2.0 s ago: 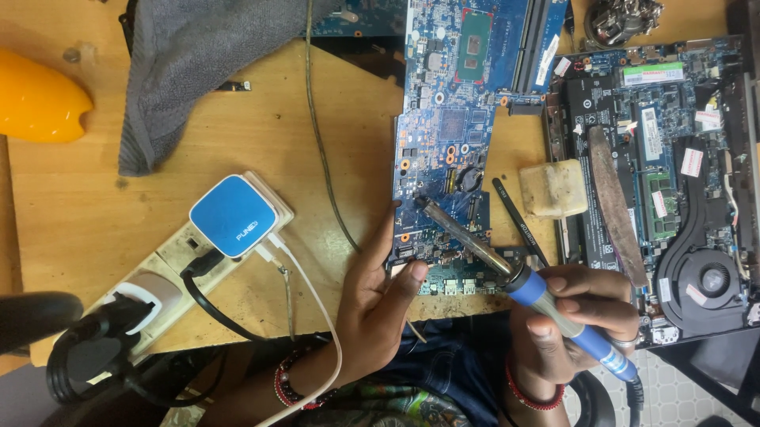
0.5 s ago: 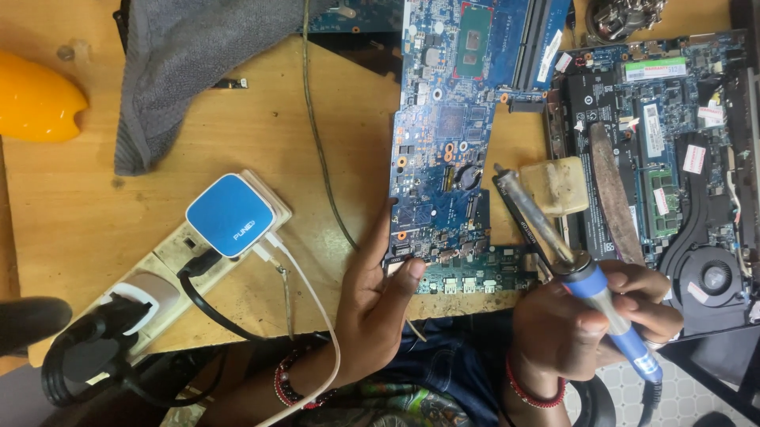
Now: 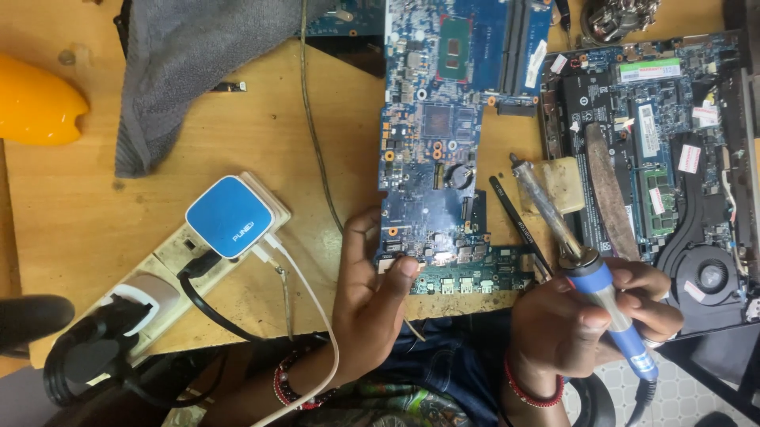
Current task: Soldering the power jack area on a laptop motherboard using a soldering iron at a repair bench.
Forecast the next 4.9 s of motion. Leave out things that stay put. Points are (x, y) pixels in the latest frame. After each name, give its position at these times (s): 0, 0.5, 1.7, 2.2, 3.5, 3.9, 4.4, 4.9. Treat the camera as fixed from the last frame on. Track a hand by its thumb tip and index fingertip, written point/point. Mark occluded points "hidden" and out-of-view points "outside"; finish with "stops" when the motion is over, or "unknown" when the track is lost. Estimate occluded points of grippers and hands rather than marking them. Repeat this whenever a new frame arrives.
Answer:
blue laptop motherboard: (438, 117) (476, 133) (490, 150) (491, 153) (489, 152) (478, 142) (454, 140) (458, 134)
blue-handled soldering iron: (589, 276) (609, 288) (527, 300) (531, 298) (528, 297) (539, 296) (542, 298) (546, 292)
left hand: (410, 264)/(396, 212) (360, 255)/(366, 212) (349, 266)/(356, 232) (348, 268)/(363, 233) (348, 270)/(362, 231) (347, 264)/(361, 216) (343, 263)/(332, 235) (357, 271)/(350, 235)
right hand: (605, 313)/(625, 305) (634, 307)/(628, 337) (529, 327)/(574, 323) (535, 325)/(578, 323) (536, 325)/(576, 321) (545, 328)/(581, 320) (548, 330)/(585, 325) (567, 335)/(588, 322)

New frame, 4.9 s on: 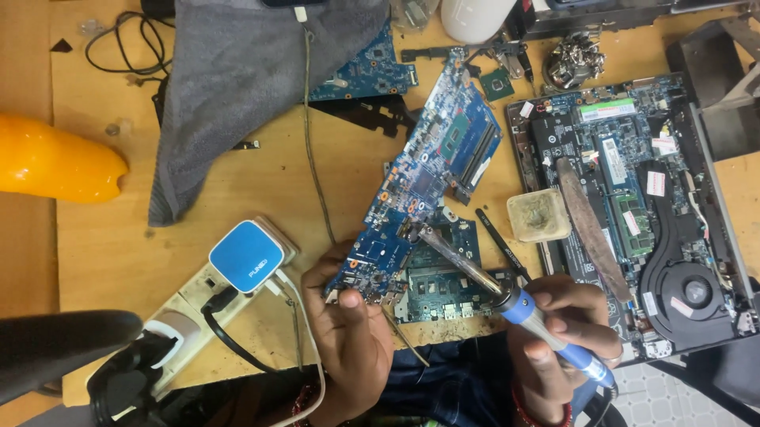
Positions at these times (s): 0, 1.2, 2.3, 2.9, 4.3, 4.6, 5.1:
blue laptop motherboard: (429, 174) (438, 180) (446, 184) stops
blue-handled soldering iron: (517, 306) (502, 292) stops
right hand: (536, 343)/(555, 331) (528, 325)/(539, 313) (527, 325)/(538, 314) (526, 328)/(537, 315) stops

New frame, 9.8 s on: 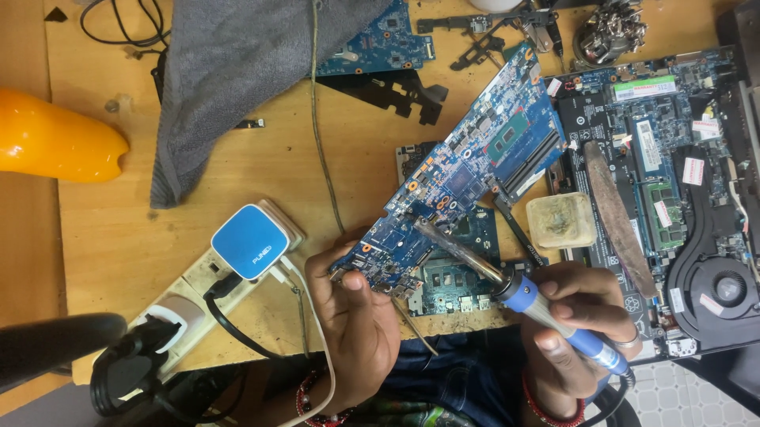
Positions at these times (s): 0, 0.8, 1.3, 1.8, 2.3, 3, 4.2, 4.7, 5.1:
right hand: (546, 335)/(561, 318) (551, 340)/(565, 325) (552, 342)/(567, 328) (549, 341)/(566, 329) (544, 341)/(558, 325) (546, 340)/(558, 325) (553, 344)/(569, 331) stops

